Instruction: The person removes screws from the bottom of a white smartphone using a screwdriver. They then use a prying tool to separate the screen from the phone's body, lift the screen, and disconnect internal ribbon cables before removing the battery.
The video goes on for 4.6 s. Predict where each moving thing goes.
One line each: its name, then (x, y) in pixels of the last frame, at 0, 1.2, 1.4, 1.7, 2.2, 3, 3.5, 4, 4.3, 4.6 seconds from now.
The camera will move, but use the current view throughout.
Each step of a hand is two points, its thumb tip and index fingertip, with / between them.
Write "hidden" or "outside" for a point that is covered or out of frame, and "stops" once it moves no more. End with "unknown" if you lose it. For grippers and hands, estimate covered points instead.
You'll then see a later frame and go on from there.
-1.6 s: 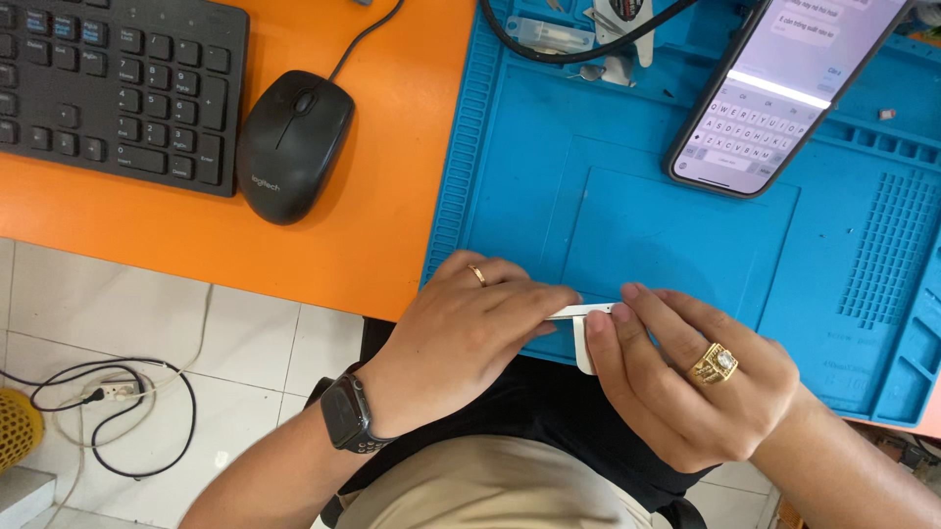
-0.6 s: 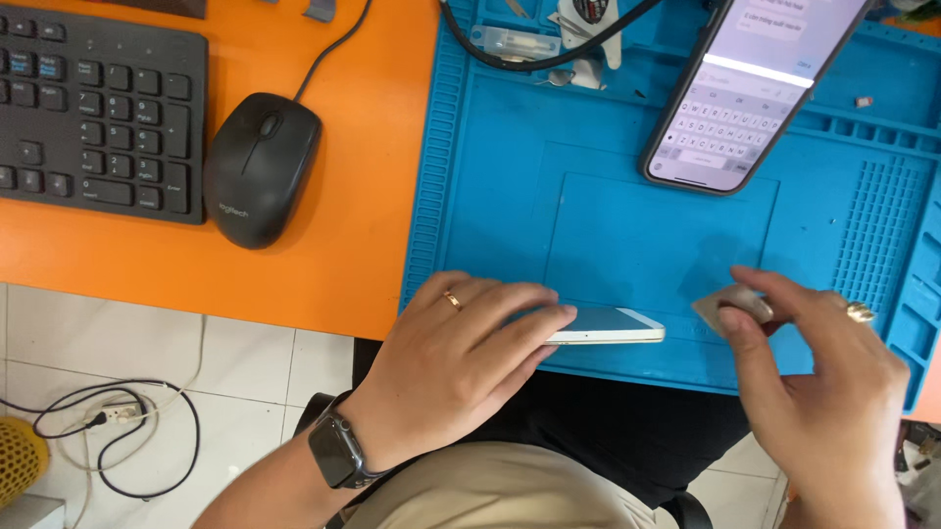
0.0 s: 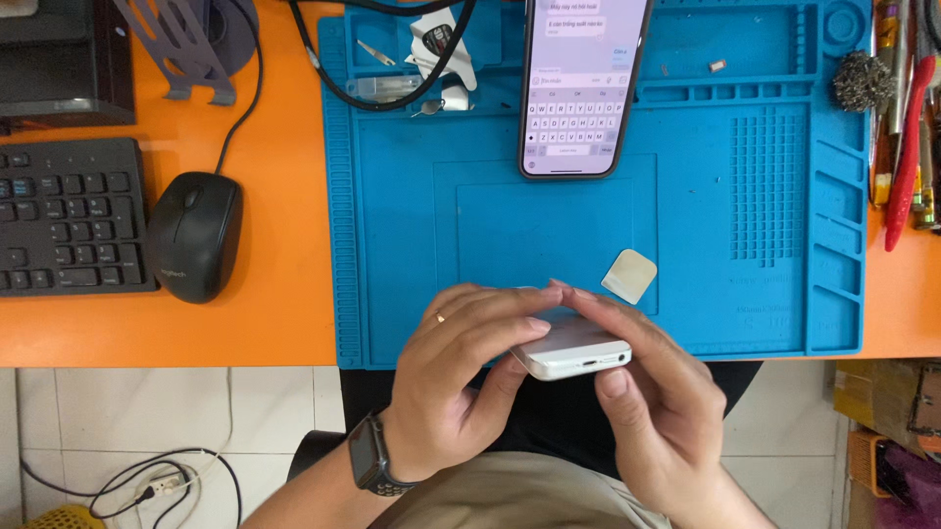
white smartphone: (568, 344) (537, 373) (537, 380) (534, 381) (521, 367) (474, 377) (466, 360) (446, 313) (504, 346) (446, 308)
left hand: (523, 352)/(543, 327) (501, 416)/(566, 360) (499, 423)/(566, 369) (508, 422)/(569, 371) (493, 422)/(551, 391) (431, 431)/(475, 405) (394, 407)/(444, 381) (359, 336)/(379, 255) (473, 436)/(464, 274) (508, 385)/(421, 319)
right hand: (612, 370)/(583, 301) (538, 397)/(555, 299) (558, 388)/(545, 309) (590, 377)/(546, 315) (585, 404)/(537, 276) (531, 400)/(486, 324) (546, 326)/(519, 257) (499, 326)/(493, 286) (544, 312)/(528, 284) (498, 401)/(496, 325)

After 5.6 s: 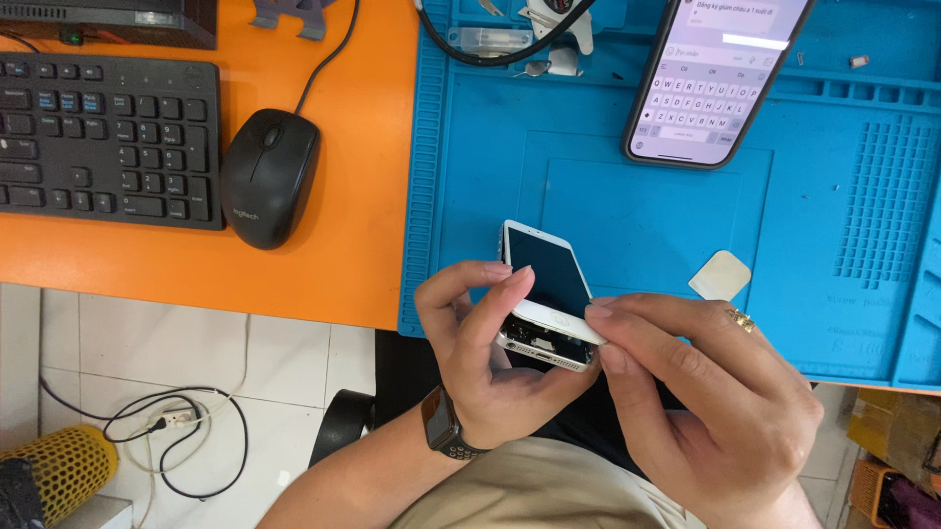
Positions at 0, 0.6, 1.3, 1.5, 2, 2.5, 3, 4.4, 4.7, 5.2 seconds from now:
white smartphone: (548, 294) (553, 310) (547, 321) (543, 322) (539, 319) (544, 317) (545, 296) (542, 310) (542, 320) (534, 321)
left hand: (600, 344)/(524, 278) (568, 408)/(527, 307) (555, 428)/(514, 276) (549, 428)/(515, 254) (542, 374)/(510, 256) (558, 414)/(449, 209) (570, 406)/(502, 207) (517, 417)/(519, 270) (499, 326)/(528, 270) (498, 313)/(530, 282)
right hand: (622, 332)/(597, 323) (638, 328)/(608, 323) (629, 326)/(603, 324) (626, 325)/(603, 320) (629, 329)/(603, 323) (646, 254)/(623, 261) (640, 197)/(628, 197) (617, 347)/(600, 342) (607, 386)/(594, 371) (537, 395)/(527, 359)

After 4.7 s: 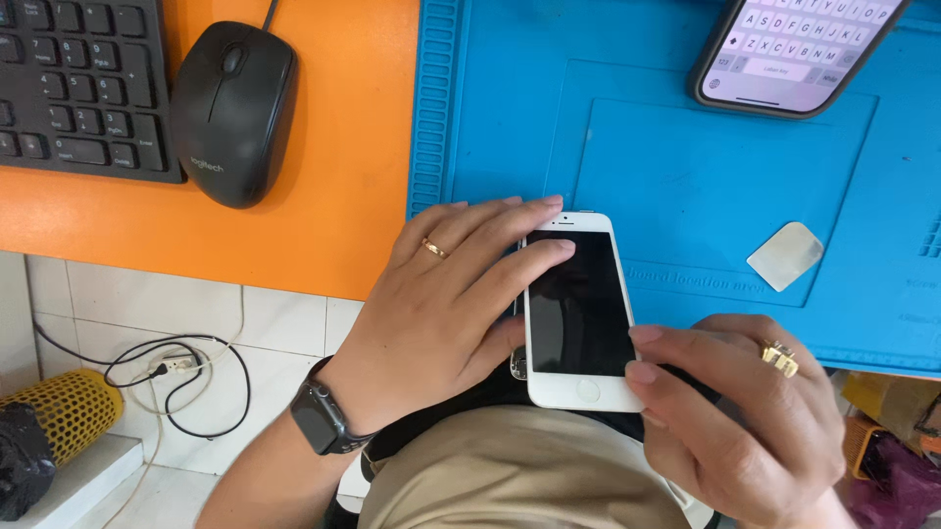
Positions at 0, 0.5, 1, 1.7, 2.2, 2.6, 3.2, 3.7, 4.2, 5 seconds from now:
white smartphone: (578, 309) (565, 307) (577, 271) (581, 277) (601, 267) (585, 271) (578, 267) (578, 266) (575, 270) (588, 232)
left hand: (523, 309)/(562, 247) (521, 293)/(564, 261) (526, 267)/(599, 219) (536, 273)/(600, 215) (569, 252)/(607, 197) (571, 223)/(599, 180) (566, 199)/(601, 155) (560, 197)/(597, 163) (494, 207)/(588, 152) (532, 184)/(568, 142)
right hand: (656, 393)/(641, 374) (566, 392)/(556, 351) (584, 342)/(568, 299) (591, 343)/(579, 311) (649, 352)/(759, 302) (636, 333)/(656, 295) (609, 354)/(589, 341) (610, 410)/(605, 404) (861, 384)/(873, 373) (661, 355)/(686, 368)

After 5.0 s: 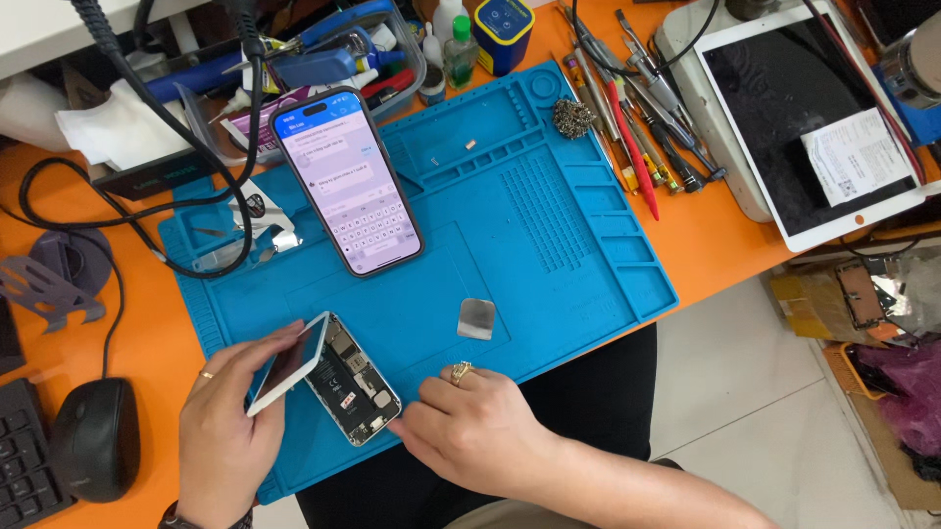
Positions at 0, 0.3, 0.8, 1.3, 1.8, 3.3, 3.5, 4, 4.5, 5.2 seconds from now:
white smartphone: (343, 376) (347, 379) (348, 384) (349, 380) (347, 377) (323, 381) stops
yellow and brass screwdriver: (651, 151) (651, 151) (651, 151) (650, 152) (668, 237) (345, 392) (333, 396) (320, 400) (307, 404) (356, 410)
left hand: (281, 373)/(292, 337) (292, 376)/(295, 335) (301, 375)/(298, 334) (309, 379)/(296, 334) (302, 373)/(294, 334) (278, 356)/(268, 314) (269, 362)/(273, 312) (278, 357)/(275, 311) (275, 359)/(276, 312) (281, 356)/(273, 320)
right hand: (393, 431)/(428, 428) (666, 197)/(657, 170) (679, 192)/(687, 184) (687, 182)/(695, 179) (716, 249)/(722, 249) (378, 390)/(397, 361) (363, 386)/(373, 371) (352, 387)/(342, 386) (389, 397)/(372, 392) (417, 400)/(412, 395)

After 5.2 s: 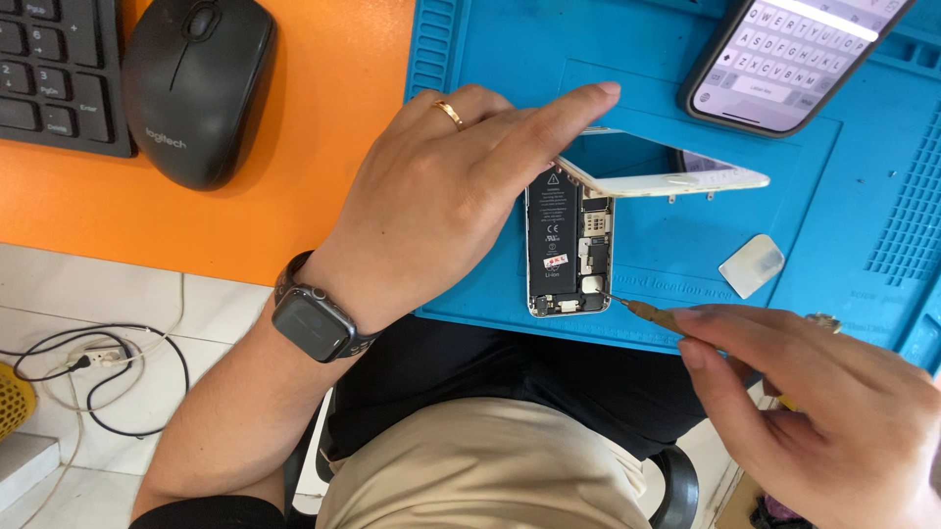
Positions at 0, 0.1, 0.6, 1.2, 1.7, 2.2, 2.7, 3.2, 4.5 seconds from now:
yellow and brass screwdriver: (685, 326) (681, 329) (736, 326) (669, 309) (640, 278) (669, 316) (680, 323) (691, 329) (675, 292)
right hand: (694, 337)/(688, 325) (689, 345)/(686, 328) (677, 377)/(617, 291) (681, 357)/(671, 310) (656, 318)/(649, 275) (667, 297)/(624, 283) (673, 302)/(615, 283) (709, 385)/(685, 337) (680, 337)/(684, 305)

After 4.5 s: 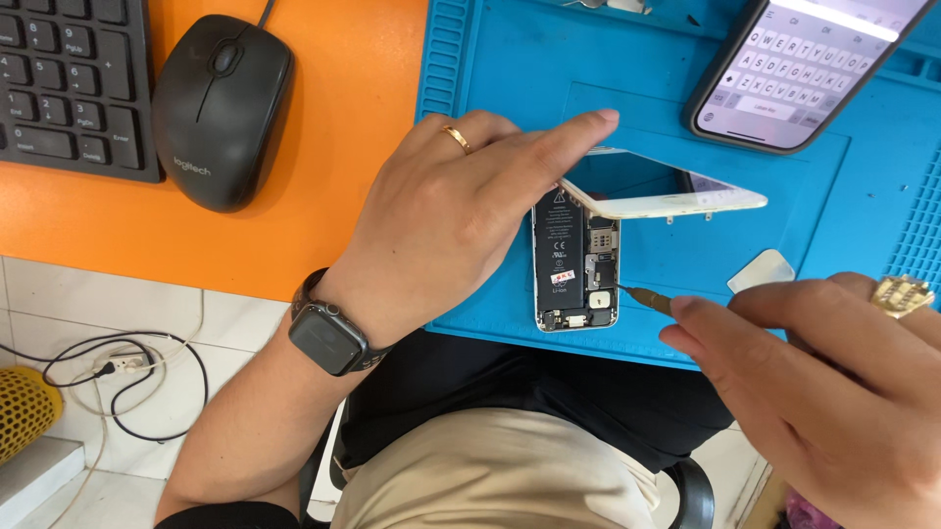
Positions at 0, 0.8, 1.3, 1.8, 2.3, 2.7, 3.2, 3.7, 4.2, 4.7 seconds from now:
yellow and brass screwdriver: (676, 309) (655, 308) (668, 339) (684, 328) (753, 344) (749, 347) (747, 342) (703, 375) (661, 287) (673, 286)
left hand: (507, 161)/(597, 124) (507, 168)/(595, 128) (505, 165)/(599, 124) (515, 165)/(597, 125) (526, 160)/(600, 121) (527, 161)/(600, 124) (523, 162)/(601, 125) stops
right hand: (682, 353)/(686, 322) (647, 336)/(672, 321) (654, 335)/(611, 303) (710, 391)/(683, 341) (667, 369)/(622, 310) (678, 386)/(623, 306) (669, 383)/(619, 308) (701, 379)/(647, 311) (602, 285)/(600, 256) (608, 285)/(617, 277)

